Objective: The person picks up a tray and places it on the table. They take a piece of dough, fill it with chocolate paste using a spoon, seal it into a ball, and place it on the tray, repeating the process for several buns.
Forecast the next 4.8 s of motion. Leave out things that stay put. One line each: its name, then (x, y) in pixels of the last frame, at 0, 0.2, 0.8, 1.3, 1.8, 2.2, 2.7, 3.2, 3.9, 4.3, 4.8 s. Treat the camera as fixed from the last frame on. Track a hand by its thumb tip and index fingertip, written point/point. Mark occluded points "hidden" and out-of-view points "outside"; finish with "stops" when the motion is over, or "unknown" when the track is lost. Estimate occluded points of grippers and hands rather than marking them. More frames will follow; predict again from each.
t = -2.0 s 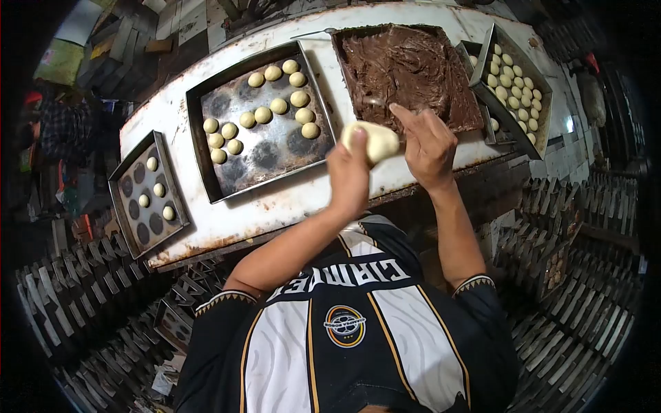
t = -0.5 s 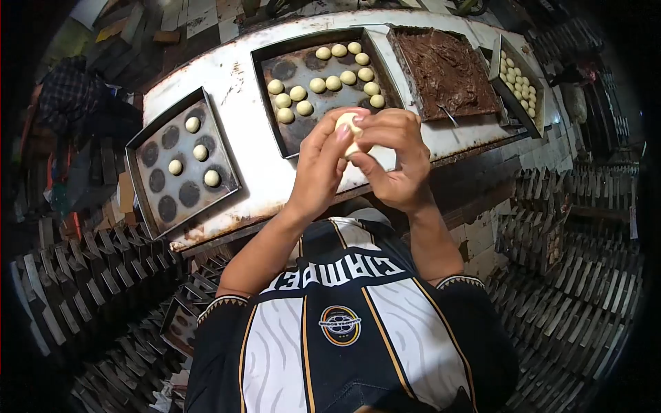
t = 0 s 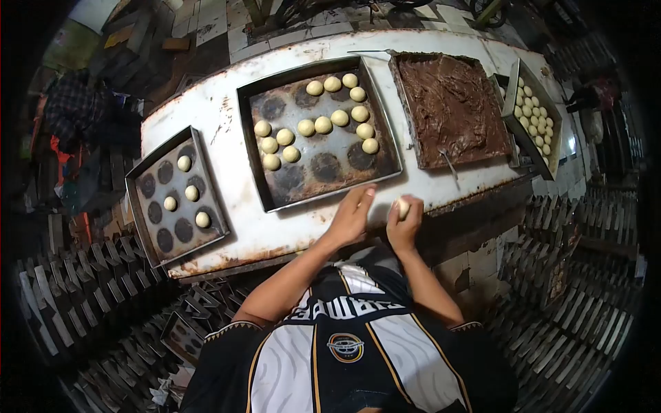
metal spoon: (449, 162) (449, 162) (449, 162) (449, 162) (449, 162) (449, 162) (451, 150) (457, 154) (452, 154) (458, 134) (432, 147)
pale dough ball: (402, 209) (387, 201) (324, 209) (249, 219) (182, 235) stops
pale dough ball: (365, 130) (365, 130) (340, 147) (219, 274) (202, 307) (287, 259) (392, 207) (395, 202) (403, 183) (458, 175) (373, 163)
left hand: (371, 191)/(373, 185) (366, 139)/(355, 137) (349, 149)/(336, 144) (224, 276)/(211, 269) (203, 302)/(201, 299) (296, 265)/(294, 254) (402, 208)/(400, 202) (403, 201)/(398, 193) (414, 184)/(408, 176) (464, 169)/(462, 171) (351, 151)/(371, 149)
right hand: (396, 203)/(403, 196) (384, 195)/(389, 189) (406, 186)/(409, 180) (215, 233)/(210, 227) (204, 235)/(204, 234) (335, 213)/(338, 214) (460, 156)/(458, 153) (471, 157)/(461, 154) (462, 153)/(455, 155) (476, 148)/(471, 135) (456, 161)/(444, 151)

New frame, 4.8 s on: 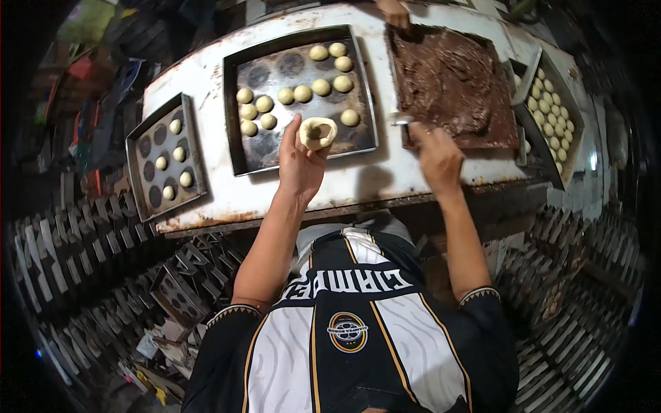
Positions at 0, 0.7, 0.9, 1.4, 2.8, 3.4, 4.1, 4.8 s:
metal spoon: (401, 121) (414, 159) (414, 159) (414, 159) hidden hidden (436, 139) (442, 133)
pale dough ball: (317, 132) (245, 204) (229, 213) (291, 188) (260, 186) (152, 197) stops
pale dough ball: (349, 118) (349, 118) (349, 118) (349, 118) (199, 229) (170, 250) (326, 192) (336, 176)
left hand: (294, 119)/(321, 118) (180, 236)/(200, 213) (174, 248)/(170, 228) (269, 201)/(278, 193) (191, 232)/(191, 225) (162, 251)/(160, 246) (334, 197)/(337, 185) (348, 174)/(347, 165)
right hand: (430, 140)/(415, 127) (210, 232)/(219, 219) (196, 262)/(181, 258) (266, 223)/(279, 192) (230, 192)/(231, 189) (155, 209)/(158, 207) (442, 146)/(448, 138) (458, 139)/(450, 130)

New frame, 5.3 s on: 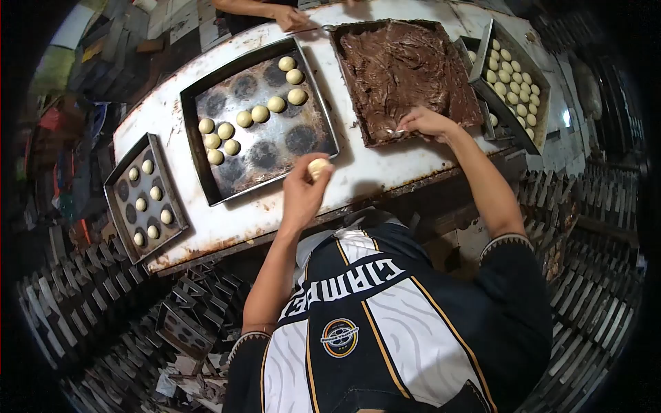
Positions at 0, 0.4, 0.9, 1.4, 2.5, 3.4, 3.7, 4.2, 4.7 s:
metal spoon: (396, 131) (369, 105) (354, 124) (398, 139) (398, 139) (398, 139) hidden hidden hidden
pale dough ball: (319, 168) (385, 162) (286, 157) (176, 270) (330, 199) hidden hidden (84, 304) (84, 304)
pale dough ball: (232, 147) (232, 147) (232, 147) (232, 147) (232, 147) (199, 234) (169, 280) (179, 331) (190, 330)
left hand: (332, 168)/(327, 160) (381, 145)/(389, 147) (262, 150)/(295, 146) (211, 240)/(220, 215) (262, 168)/(257, 154) (195, 242)/(190, 237) (167, 286)/(162, 283) (177, 335)/(172, 333) (181, 333)/(181, 331)
right hand: (405, 129)/(399, 131) (399, 124)/(389, 109) (385, 140)/(370, 131) (229, 242)/(228, 209) (343, 190)/(348, 182) (357, 178)/(360, 175) (296, 185)/(296, 186) (121, 233)/(116, 227) (196, 302)/(195, 301)

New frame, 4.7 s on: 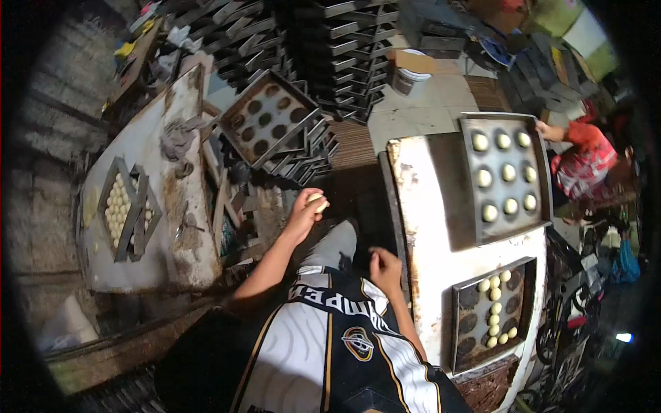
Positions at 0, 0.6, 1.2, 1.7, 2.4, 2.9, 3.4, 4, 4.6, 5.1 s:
square metal baking tray: (264, 118) (262, 115) (265, 107) (374, 130) (468, 180) (478, 183) (467, 182) (475, 186) stops
pale dough ball: (317, 202) (278, 162) (246, 129) (361, 146) (396, 162) (424, 186) (402, 157) (463, 244) (458, 362) (470, 377)
left hand: (321, 198)/(320, 192) (244, 191)/(244, 189) (245, 116)/(251, 124) (380, 126)/(365, 138) (396, 130)/(409, 161) (445, 169)/(428, 189) (416, 149)/(410, 165) (467, 254)/(472, 248) (462, 369)/(463, 366) (469, 386)/(473, 380)
right hand: (376, 254)/(374, 249) (305, 108)/(314, 100) (303, 113)/(311, 106) (388, 207)/(417, 189) (470, 244)/(485, 246) (443, 258)/(438, 260) (317, 323)/(315, 327) (424, 409)/outside (455, 412)/(455, 410) (452, 401)/(453, 396)

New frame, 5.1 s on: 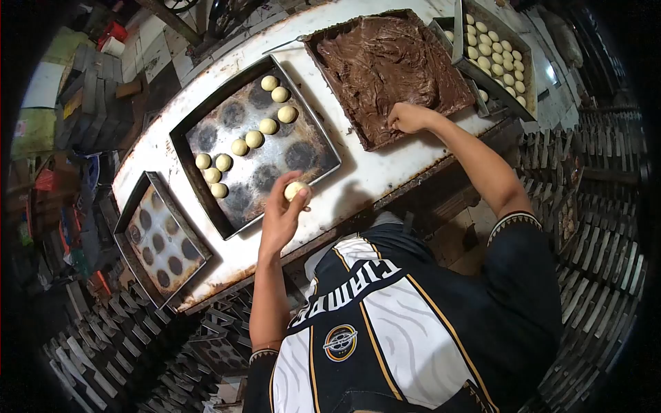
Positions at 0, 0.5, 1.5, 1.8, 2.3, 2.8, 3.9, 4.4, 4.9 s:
metal spoon: (390, 127) (375, 114) (353, 133) (395, 144) stops
pale dough ball: (296, 192) (382, 161) (280, 179) (270, 240) (249, 260) (329, 200) hidden hidden (187, 253)
pale dough ball: (240, 147) (240, 147) (240, 147) (240, 147) (240, 147) (240, 147) (241, 237) (195, 316) (196, 303)
left hand: (307, 191)/(303, 179) (390, 161)/(389, 155) (285, 211)/(262, 183) (234, 304)/(232, 285) (225, 328)/(237, 298) (309, 233)/(310, 213) (238, 245)/(234, 234) (190, 323)/(188, 315) (195, 311)/(191, 304)
right hand: (397, 125)/(390, 125) (392, 127)/(384, 117) (348, 181)/(348, 146) (245, 298)/(247, 279) (243, 342)/(237, 347) (331, 221)/(330, 207) (363, 189)/(364, 187) (166, 274)/(160, 271) (172, 285)/(162, 278)

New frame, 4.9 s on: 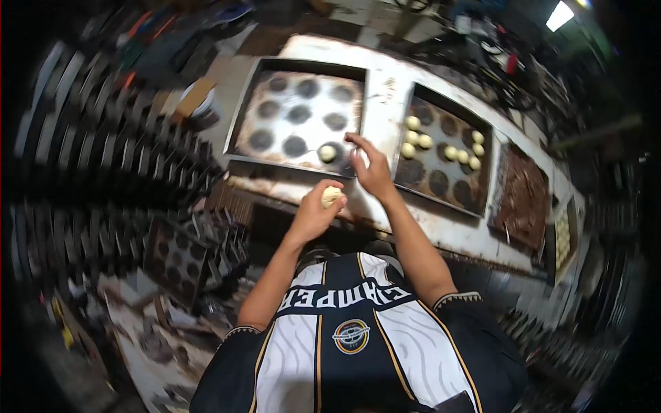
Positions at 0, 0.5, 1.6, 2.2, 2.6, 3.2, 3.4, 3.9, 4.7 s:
metal spoon: (506, 235) (506, 235) (499, 225) (542, 221) (516, 214) (511, 234) stops
pale dough ball: (332, 196) (456, 226) (492, 207) (535, 224) (502, 197) (508, 214) (509, 218) (502, 218) (470, 209)
left hand: (343, 201)/(338, 192) (461, 232)/(462, 224) (497, 210)/(493, 205) (536, 215)/(534, 223) (499, 188)/(503, 193) (509, 213)/(506, 204) (497, 218)/(503, 203) (504, 221)/(505, 215) (460, 155)/(458, 151)
right hand: (352, 159)/(344, 142) (515, 245)/(521, 249) (507, 225)/(504, 225) (548, 235)/(551, 225) (524, 229)/(523, 222) (511, 220)/(513, 211) (506, 234)/(522, 224) (510, 225)/(515, 209) (477, 233)/(479, 230)

